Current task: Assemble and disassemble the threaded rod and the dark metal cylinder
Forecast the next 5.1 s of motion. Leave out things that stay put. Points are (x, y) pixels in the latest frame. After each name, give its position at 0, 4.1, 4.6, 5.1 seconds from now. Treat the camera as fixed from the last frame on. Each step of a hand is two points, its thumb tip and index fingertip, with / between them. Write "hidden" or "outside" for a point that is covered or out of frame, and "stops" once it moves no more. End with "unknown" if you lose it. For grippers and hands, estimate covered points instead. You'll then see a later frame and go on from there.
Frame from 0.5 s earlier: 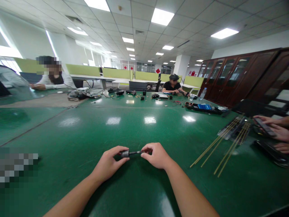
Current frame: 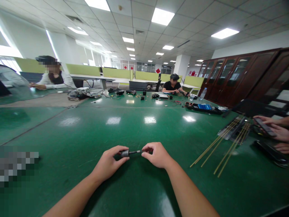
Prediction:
right hand: (143, 154)/(142, 152) (139, 163)/(137, 160) (139, 164)/(136, 161) (139, 159)/(137, 156)

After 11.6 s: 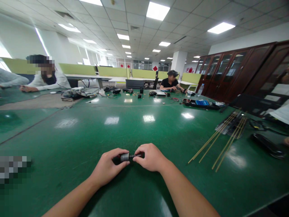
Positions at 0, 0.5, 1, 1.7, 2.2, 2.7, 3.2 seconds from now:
dark spring-like threaded rod: (138, 156) (139, 155) (139, 155) (140, 154) (141, 154) (142, 153) (143, 152)

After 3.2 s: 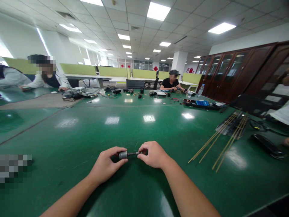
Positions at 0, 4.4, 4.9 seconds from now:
dark metal cylinder with shaft: (123, 156) hidden (101, 154)
dark spring-like threaded rod: (143, 152) hidden (101, 150)
right hand: (139, 156)/(139, 154) (140, 165)/(137, 158) (139, 162)/(137, 156)

